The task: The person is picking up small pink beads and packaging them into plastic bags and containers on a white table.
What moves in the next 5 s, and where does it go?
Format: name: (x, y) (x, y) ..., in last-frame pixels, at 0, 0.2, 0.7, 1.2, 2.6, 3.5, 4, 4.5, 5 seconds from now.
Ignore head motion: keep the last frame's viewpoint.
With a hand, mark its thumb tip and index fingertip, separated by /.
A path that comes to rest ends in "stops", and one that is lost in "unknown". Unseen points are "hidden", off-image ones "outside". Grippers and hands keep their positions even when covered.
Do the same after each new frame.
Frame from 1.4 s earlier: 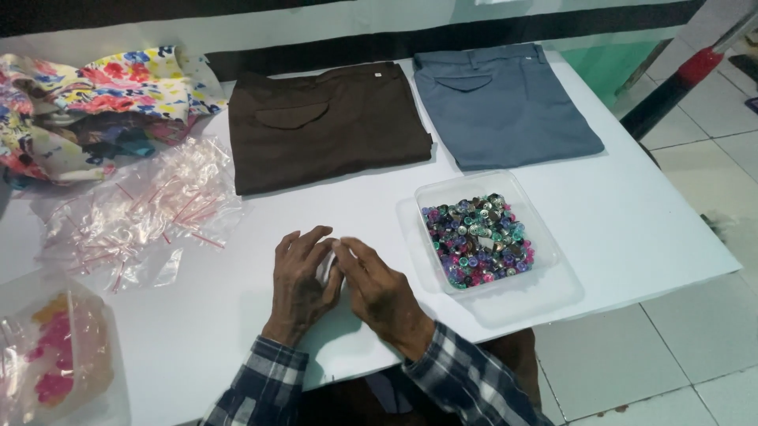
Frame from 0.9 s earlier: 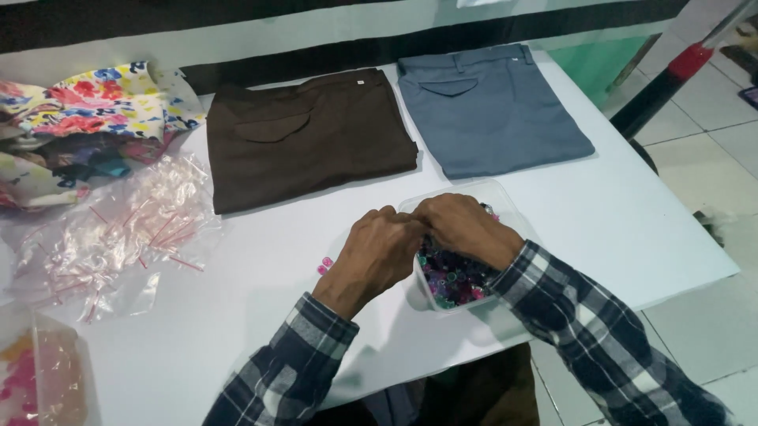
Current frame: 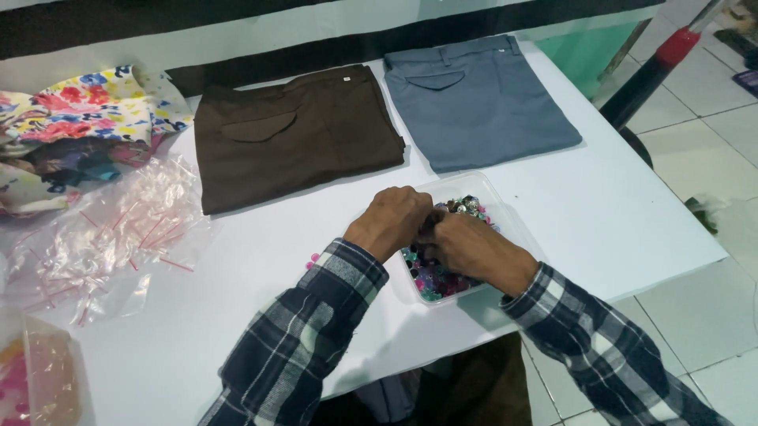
small pink bead: hidden hidden (448, 212) (371, 240) (310, 236) stops
left hand: (416, 215)/(415, 214) (414, 212)/(416, 211) (438, 221)/(444, 208) (358, 253)/(363, 241) (292, 289)/(303, 266) (395, 238)/(405, 230) (423, 252)/(428, 253) (411, 236)/(421, 233) (401, 235)/(409, 223)
right hand: (433, 251)/(426, 249) (430, 248)/(424, 240) (450, 210)/(435, 205) (364, 254)/(358, 231) (324, 272)/(316, 258) (415, 219)/(414, 212) (453, 237)/(442, 229) (439, 251)/(430, 247) (422, 230)/(413, 216)

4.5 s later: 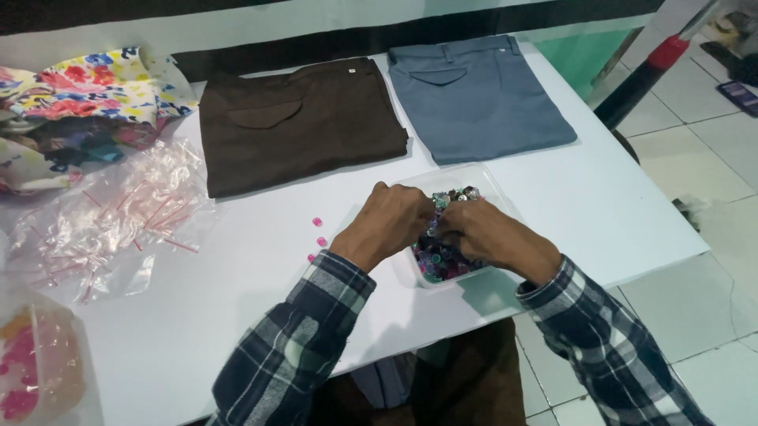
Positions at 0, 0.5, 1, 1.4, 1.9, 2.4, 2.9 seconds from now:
small pink bead: (317, 221) (317, 221) (317, 221) (317, 221) (319, 242) (308, 244) (308, 244)
small pink bead: hidden (401, 210) (301, 278) (305, 264) (306, 258) (299, 260) (296, 270)
small pink bead: hidden (425, 211) (350, 263) (329, 259) stops
left hand: (418, 223)/(428, 220) (411, 220)/(419, 209) (304, 282)/(304, 272) (308, 272)/(306, 260) (311, 265)/(302, 244) (300, 265)/(296, 251) (142, 281)/(131, 247)
right hand: (444, 239)/(435, 234) (432, 216)/(423, 202) (339, 276)/(337, 266) (315, 270)/(316, 253) (299, 227)/(303, 221) (302, 235)/(300, 223) (186, 276)/(174, 250)

